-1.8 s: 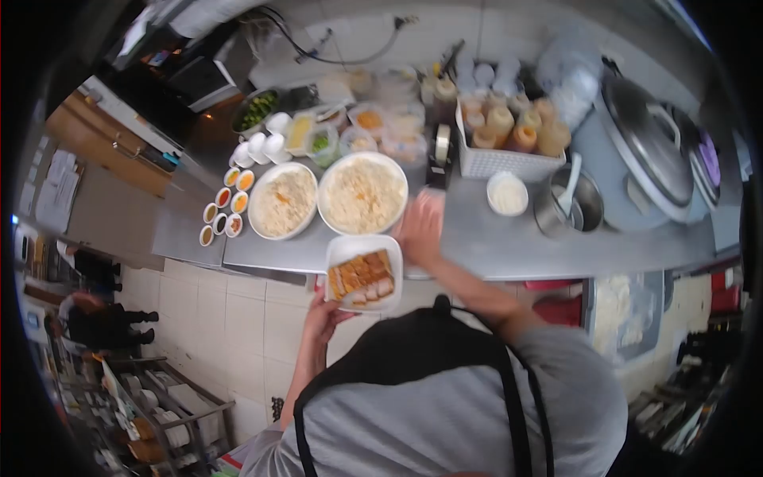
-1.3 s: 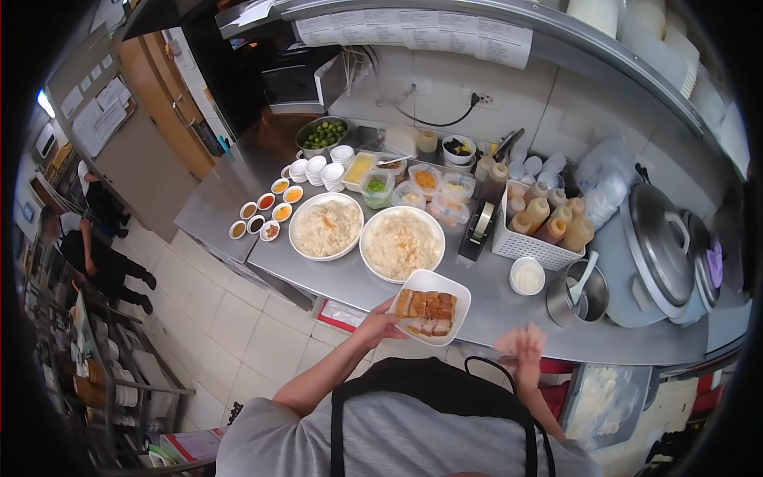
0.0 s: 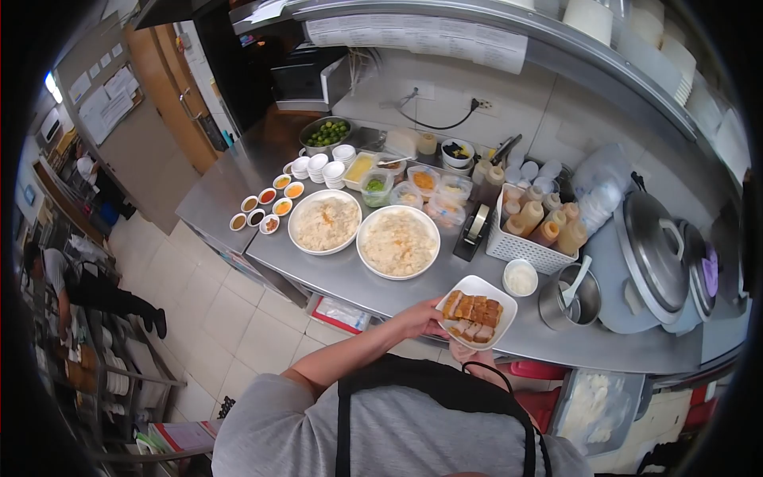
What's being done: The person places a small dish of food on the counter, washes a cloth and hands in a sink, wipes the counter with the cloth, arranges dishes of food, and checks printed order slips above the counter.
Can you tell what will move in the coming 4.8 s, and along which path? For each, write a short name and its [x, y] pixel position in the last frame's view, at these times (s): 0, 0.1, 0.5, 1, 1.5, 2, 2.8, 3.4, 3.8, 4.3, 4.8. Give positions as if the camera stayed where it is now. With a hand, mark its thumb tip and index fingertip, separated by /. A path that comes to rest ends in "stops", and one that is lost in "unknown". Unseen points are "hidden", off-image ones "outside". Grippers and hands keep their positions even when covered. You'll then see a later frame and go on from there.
white square dish of sliced pork belly: [475, 314] [470, 309] [458, 283] stops
pink cloth: [471, 353] [478, 352] [571, 352] [463, 325] [349, 280] [284, 263] [312, 267] [292, 260] [289, 257] [268, 241] [290, 294]
white square bowl of curry: hidden hidden hidden hidden hidden [199, 208] [199, 208] [199, 208] [202, 207] [217, 212] [258, 231]
left hand: [445, 317]/[458, 298] [443, 313]/[454, 294] [438, 295]/[442, 279] [389, 332]/[393, 334] [317, 395]/[320, 396] [322, 461]/[328, 466] [247, 327]/[250, 326] [202, 238]/[206, 238] [199, 218]/[202, 215] [203, 221]/[211, 215] [244, 229]/[259, 225]
right hand: [481, 324]/[465, 315] [493, 328]/[476, 320] [571, 339]/[581, 340] [462, 340]/[458, 326] [344, 299]/[330, 285] [285, 277]/[266, 272] [304, 277]/[300, 271] [279, 259]/[278, 256] [267, 263]/[263, 248] [251, 224]/[251, 218] [278, 259]/[278, 256]

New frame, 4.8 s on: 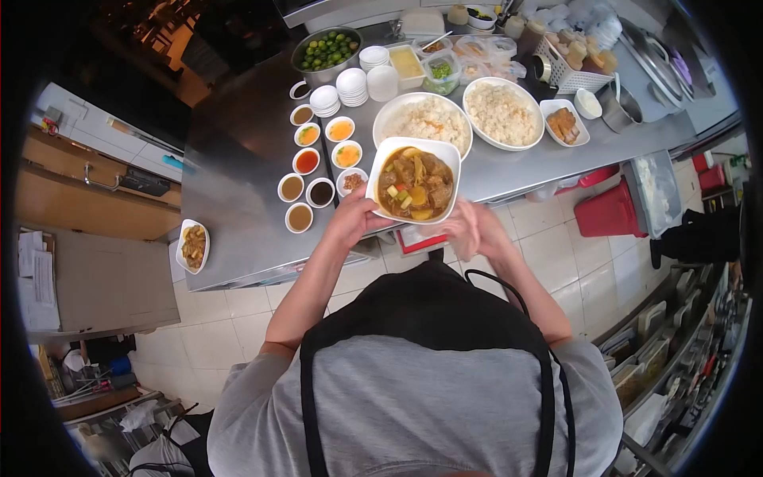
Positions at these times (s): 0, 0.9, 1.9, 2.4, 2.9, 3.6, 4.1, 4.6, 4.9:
pink cloth: [460, 230] [492, 175] stops
white square bowl of curry: [414, 181] [398, 102] [402, 88] [420, 85] [468, 129] [502, 134] [497, 138] [496, 142] [503, 153]
left hand: [379, 199]/[386, 180] [376, 125]/[377, 116] [381, 110]/[383, 102] [393, 104]/[396, 94] [446, 148]/[446, 135] [496, 160]/[485, 144] [491, 163]/[480, 150] [489, 165]/[476, 147] [489, 172]/[478, 152]
right hand: [463, 195]/[448, 195] [407, 44]/[408, 43] [407, 31]/[408, 31] [455, 42]/[454, 41] [575, 223]/[579, 222] [569, 176]/[558, 169] [557, 181]/[545, 173] [546, 183]/[539, 182] [565, 192]/[567, 194]

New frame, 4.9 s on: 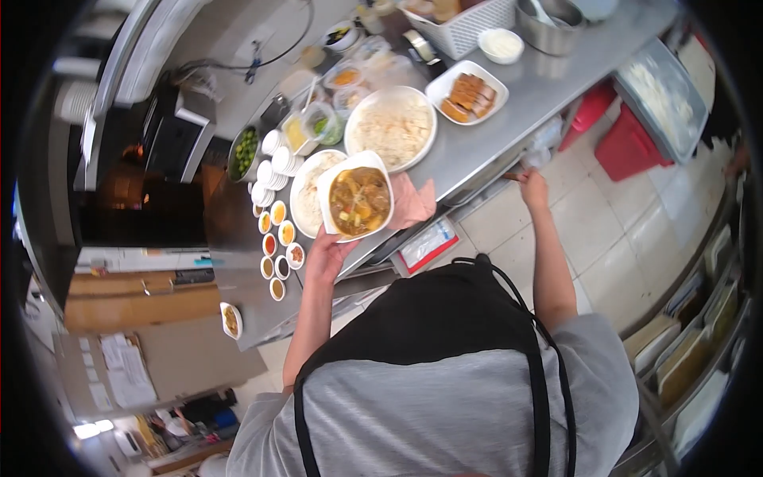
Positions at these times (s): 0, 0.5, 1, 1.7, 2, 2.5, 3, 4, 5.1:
pink cloth: [411, 200] [411, 200] [411, 200] [411, 200] [411, 200] [411, 200] [411, 200] [400, 196] [396, 202]
white square bowl of curry: [356, 198] [332, 225] [248, 251] [227, 254] stops
metal serving spoon: [510, 176] [341, 177] [261, 217] [216, 243] stops
printed order slip: hidden hidden [186, 122] [186, 122] [186, 122] [175, 149] hidden hidden hidden
left hand: [338, 231]/[337, 209] [313, 252]/[311, 228] [248, 275]/[248, 263] [231, 268]/[235, 265] [230, 266]/[230, 267] [173, 171]/[149, 168] unknown
right hand: [515, 169]/[520, 170] [325, 167]/[329, 159] [278, 205]/[278, 184] [197, 147]/[201, 132] [169, 95]/[172, 81] [184, 152]/[188, 146] unknown

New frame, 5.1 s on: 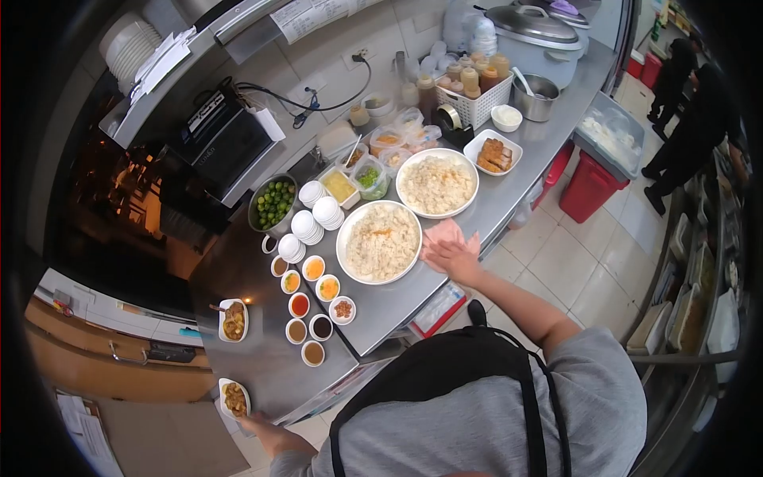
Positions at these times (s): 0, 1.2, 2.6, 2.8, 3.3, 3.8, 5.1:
pink cloth: [449, 244] [487, 231] [491, 202] stops
white square bowl of curry: [235, 399] [306, 320] [455, 211] [486, 203] [517, 189] [495, 182] [375, 226]
left hand: [239, 409]/[241, 407] [309, 355]/[301, 342] [426, 227]/[430, 217] [453, 211]/[460, 203] [483, 188]/[490, 185] [463, 188]/[469, 181] [360, 252]/[359, 243]
right hand: [443, 260]/[431, 249] [497, 197]/[478, 199] [479, 171]/[480, 167] [474, 164]/[474, 162] [489, 173]/[486, 169] [474, 153]/[473, 148] [383, 154]/[382, 154]

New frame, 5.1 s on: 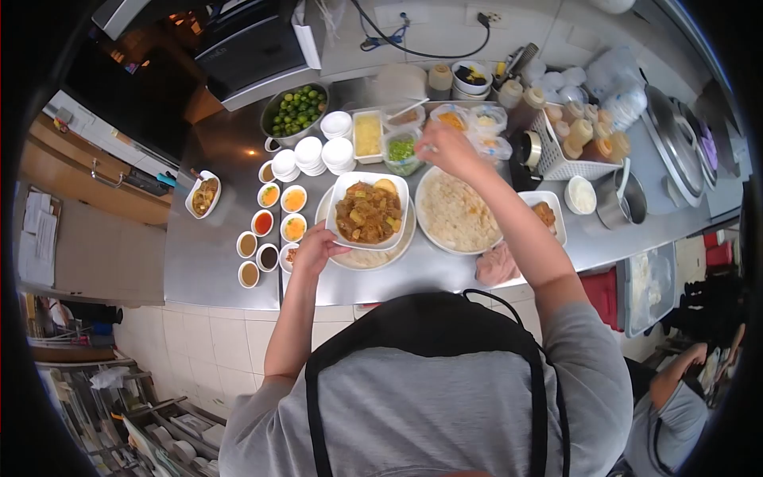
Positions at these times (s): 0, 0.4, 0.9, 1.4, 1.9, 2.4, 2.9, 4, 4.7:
pink cloth: [497, 265] [497, 265] [497, 265] [497, 265] [497, 265] [497, 265] [497, 265] [321, 359] [241, 352]
white square bowl of curry: [368, 211] [364, 201] [360, 193] [374, 192] [523, 248] [591, 254] [585, 243] stops
left hand: [333, 232]/[341, 217] [328, 219]/[336, 206] [325, 212]/[334, 201] [337, 213]/[347, 198] [495, 241]/[505, 233] [543, 259]/[540, 259] [500, 282]/[497, 283] [298, 369]/[286, 353] [248, 364]/[240, 355]
right hand: [426, 151]/[425, 149] [368, 111]/[370, 109] [365, 99]/[368, 94] [388, 153]/[384, 143] [568, 257]/[562, 249] [612, 270]/[608, 265] [599, 278]/[595, 282] [313, 353]/[309, 349] [226, 340]/[226, 346]

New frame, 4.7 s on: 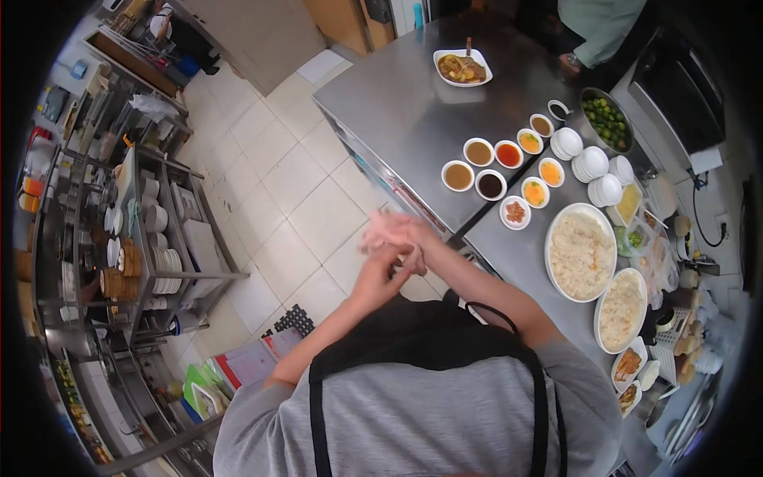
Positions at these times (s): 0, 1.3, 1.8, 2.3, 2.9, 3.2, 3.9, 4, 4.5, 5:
pink cloth: [391, 236] [419, 102] [389, 148] [508, 284] [596, 388] [570, 376] [587, 343] stops
left hand: [407, 263]/[407, 247] [284, 246]/[284, 249] [304, 230]/[303, 230] [388, 259]/[385, 257] [462, 317]/[461, 309] [542, 337]/[543, 329] unknown
right hand: [394, 212]/[379, 214] [405, 88]/[421, 73] [388, 163]/[384, 150] [506, 294]/[516, 279] [593, 393]/[601, 387] [587, 382]/[591, 375] [637, 367]/[635, 369] [636, 365]/[633, 369] [608, 370]/[606, 370] [609, 369]/[608, 370]

